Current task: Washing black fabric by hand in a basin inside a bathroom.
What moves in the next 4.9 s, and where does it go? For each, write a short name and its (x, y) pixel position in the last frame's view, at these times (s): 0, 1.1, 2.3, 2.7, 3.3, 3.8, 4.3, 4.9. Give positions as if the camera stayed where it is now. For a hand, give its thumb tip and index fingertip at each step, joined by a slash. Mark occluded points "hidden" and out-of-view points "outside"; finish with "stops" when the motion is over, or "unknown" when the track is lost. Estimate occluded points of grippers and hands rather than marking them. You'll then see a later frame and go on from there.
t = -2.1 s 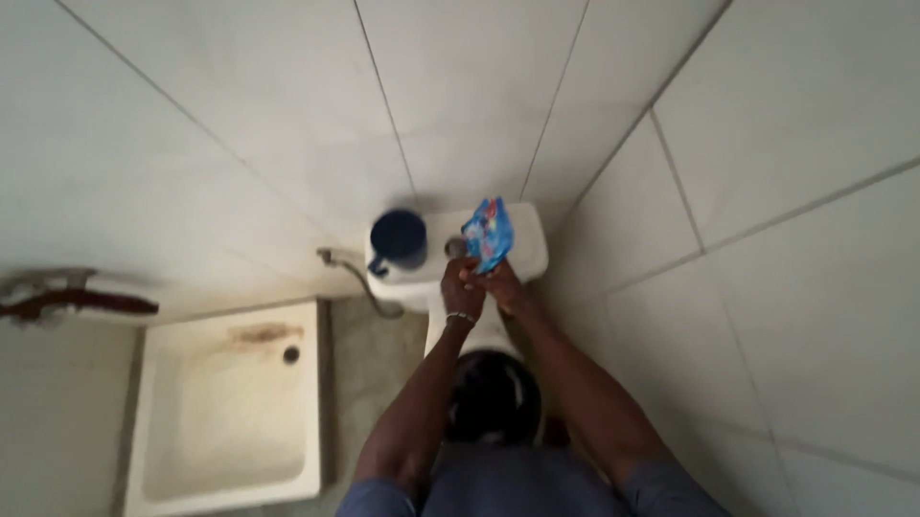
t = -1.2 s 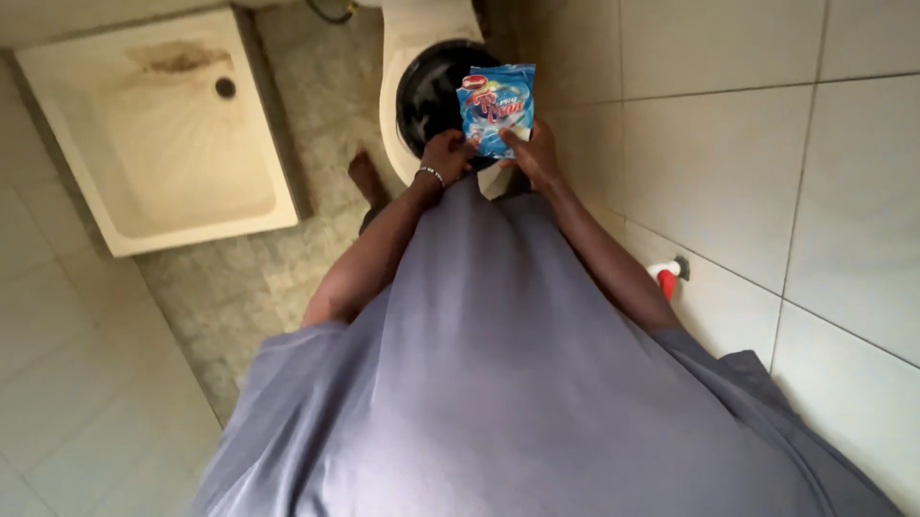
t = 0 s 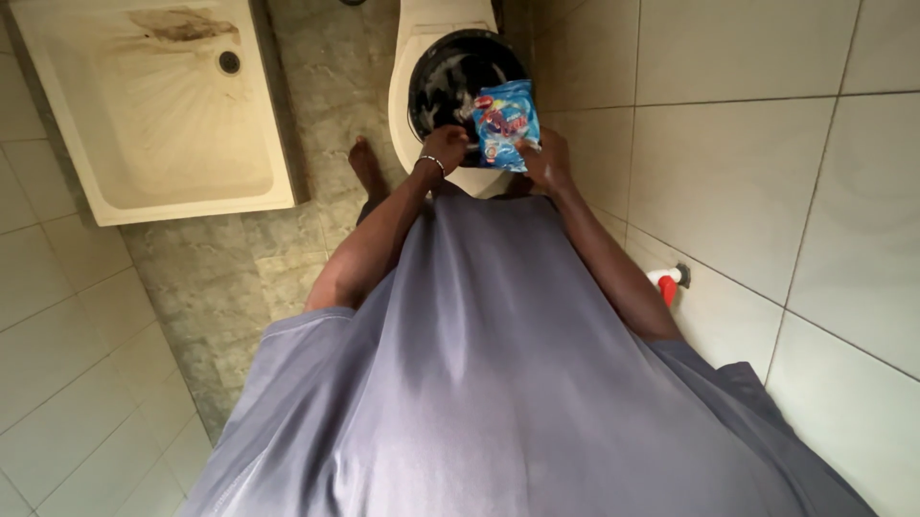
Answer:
blue detergent packet: (506, 125) outside outside hidden hidden hidden hidden hidden
black fabric: (454, 95) (454, 95) (454, 95) (454, 95) (470, 146) (464, 145) (474, 155) (468, 161)
left hand: (467, 138)/(468, 137) outside outside (475, 68)/(468, 51) (469, 173)/(465, 162) (461, 170)/(462, 166) (467, 163)/(461, 155) (451, 130)/(460, 146)
right hand: (515, 143)/(518, 143) outside outside (497, 81)/(494, 70) (460, 197)/(467, 155) (459, 174)/(454, 157) (460, 133)/(456, 136) (462, 116)/(459, 123)

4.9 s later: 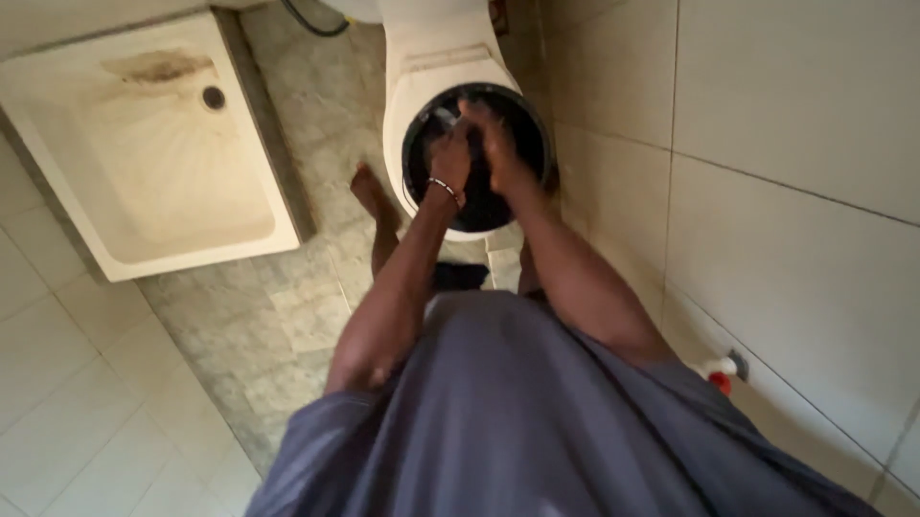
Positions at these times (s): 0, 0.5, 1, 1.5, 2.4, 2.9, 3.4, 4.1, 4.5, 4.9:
black fabric: (476, 165) (478, 151) (482, 153) (484, 134) (494, 178) (479, 157) (454, 147) (445, 186) (440, 210) (435, 230)
left hand: (457, 127)/(468, 142) (471, 158)/(482, 156) (470, 143)/(469, 147) (495, 156)/(495, 160) (476, 143)/(474, 144) (457, 144)/(462, 137) (443, 166)/(438, 147) outside/(114, 497) outside/(103, 512) outside/(178, 397)
right hand: (468, 113)/(465, 119) (454, 162)/(462, 161) (475, 142)/(479, 132) (475, 134)/(489, 113) (480, 141)/(472, 144) (457, 182)/(450, 165) (441, 165)/(452, 119) outside/(108, 478) outside/(111, 485) (263, 479)/(216, 377)

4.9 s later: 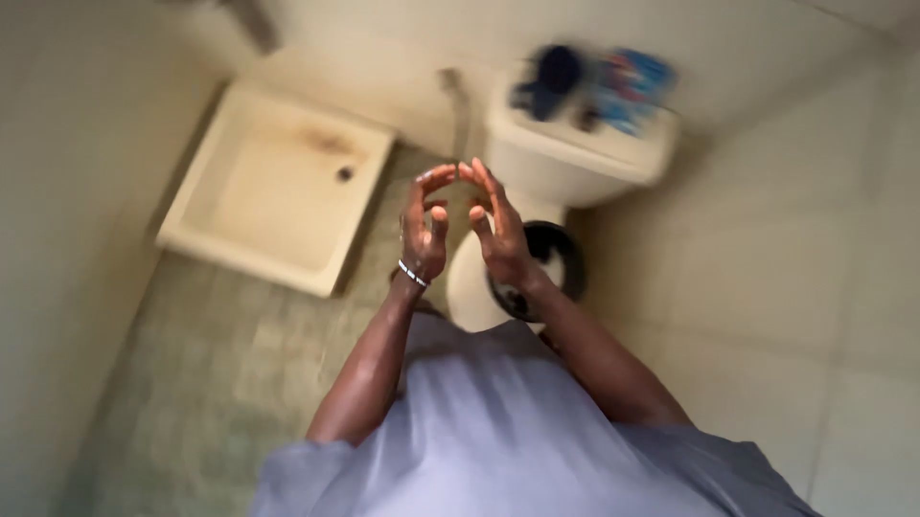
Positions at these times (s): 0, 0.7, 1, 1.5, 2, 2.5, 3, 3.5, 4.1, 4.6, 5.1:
black fabric: (538, 261) (538, 261) (538, 261) (538, 261) (538, 261) (530, 226) (547, 208) (541, 199) (532, 222) (549, 213) (540, 227)
left hand: (444, 214)/(444, 170) (645, 280)/(655, 234) (577, 240)/(585, 188) (494, 210)/(507, 164) (495, 257)/(488, 241) (505, 251)/(495, 234) (524, 248)/(518, 246) (522, 241)/(516, 241) (503, 245)/(506, 246) (510, 249)/(522, 255) (515, 243)/(513, 253)
right hand: (474, 216)/(479, 164) (637, 280)/(673, 248) (565, 239)/(595, 199) (483, 208)/(488, 164) (511, 261)/(518, 243) (496, 274)/(514, 252) (498, 245)/(503, 244) (498, 236)/(503, 238) (508, 249)/(524, 232) (526, 226)/(536, 231) (525, 244)/(521, 247)

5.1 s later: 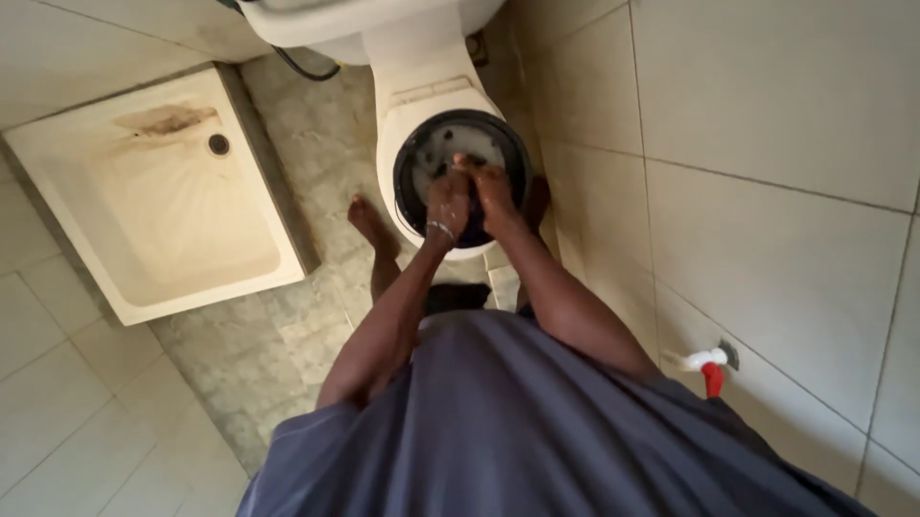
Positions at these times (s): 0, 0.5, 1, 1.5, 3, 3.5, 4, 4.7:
black fabric: (473, 201) (470, 208) (467, 207) (469, 192) (453, 152) (485, 180) (483, 179) (463, 161)
left hand: (462, 178)/(466, 186) (417, 138)/(425, 142) (445, 150)/(460, 165) (443, 152)/(460, 161) (437, 130)/(433, 135) (473, 185)/(463, 159) (472, 175)/(469, 154) (440, 137)/(445, 138)
right hand: (474, 169)/(471, 174) (443, 194)/(441, 185) (452, 172)/(455, 161) (471, 148)/(486, 152) (440, 171)/(444, 168) (463, 144)/(472, 136) (468, 154)/(472, 162) (450, 163)/(457, 153)

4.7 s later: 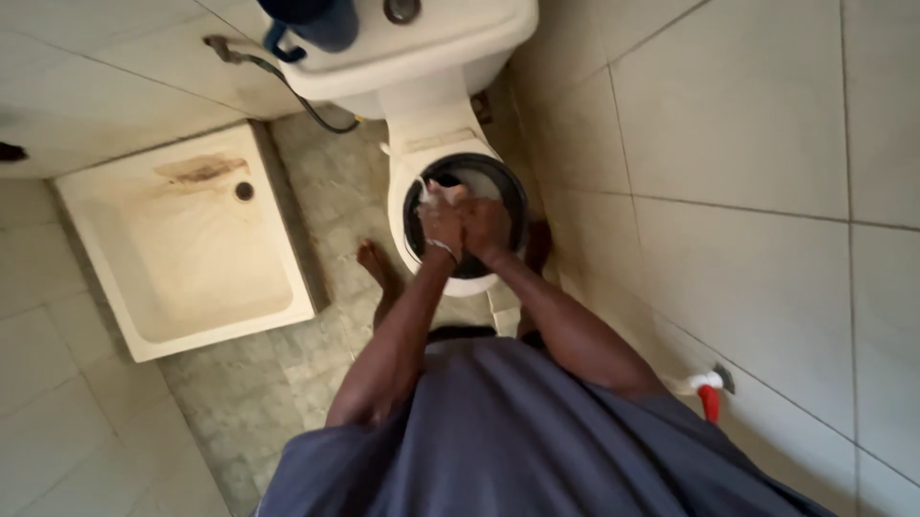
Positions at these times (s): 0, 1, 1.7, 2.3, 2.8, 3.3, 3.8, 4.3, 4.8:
black fabric: (463, 220) (458, 233) (452, 231) (466, 231) (460, 234) (457, 218) (461, 207) (456, 229) (442, 227)
left hand: (444, 194)/(449, 195) (439, 200)/(451, 202) (440, 198)/(444, 212) (452, 206)/(451, 208) (445, 224)/(445, 221) (452, 220)/(423, 208) (460, 211)/(453, 207) (449, 200)/(448, 208) (437, 200)/(438, 198)
right hand: (453, 218)/(460, 209) (460, 198)/(466, 203) (444, 211)/(447, 216) (449, 195)/(450, 189) (443, 197)/(445, 194) (418, 241)/(422, 238) (449, 198)/(448, 188) (457, 200)/(464, 212) (426, 242)/(435, 227)

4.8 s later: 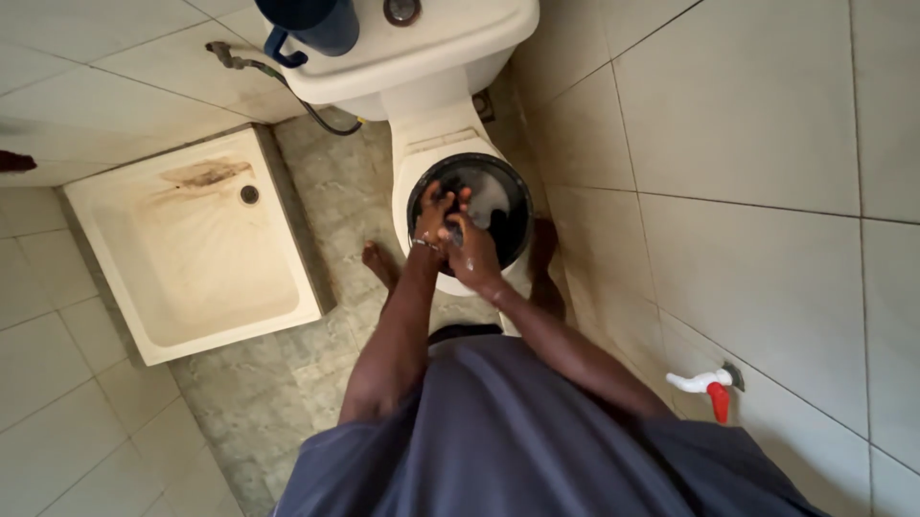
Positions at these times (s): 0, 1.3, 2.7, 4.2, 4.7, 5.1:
black fabric: (453, 218) (461, 213) (474, 213) (465, 201) (467, 213) (467, 229)
left hand: (448, 191)/(448, 188) (439, 195)/(452, 194) (453, 194)/(464, 205) (459, 196)/(464, 201) (456, 197)/(452, 190) (461, 203)/(457, 206)
right hand: (438, 234)/(447, 218) (447, 223)/(450, 214) (449, 211)/(462, 209) (448, 198)/(457, 179) (443, 226)/(452, 228) (468, 189)/(468, 199)

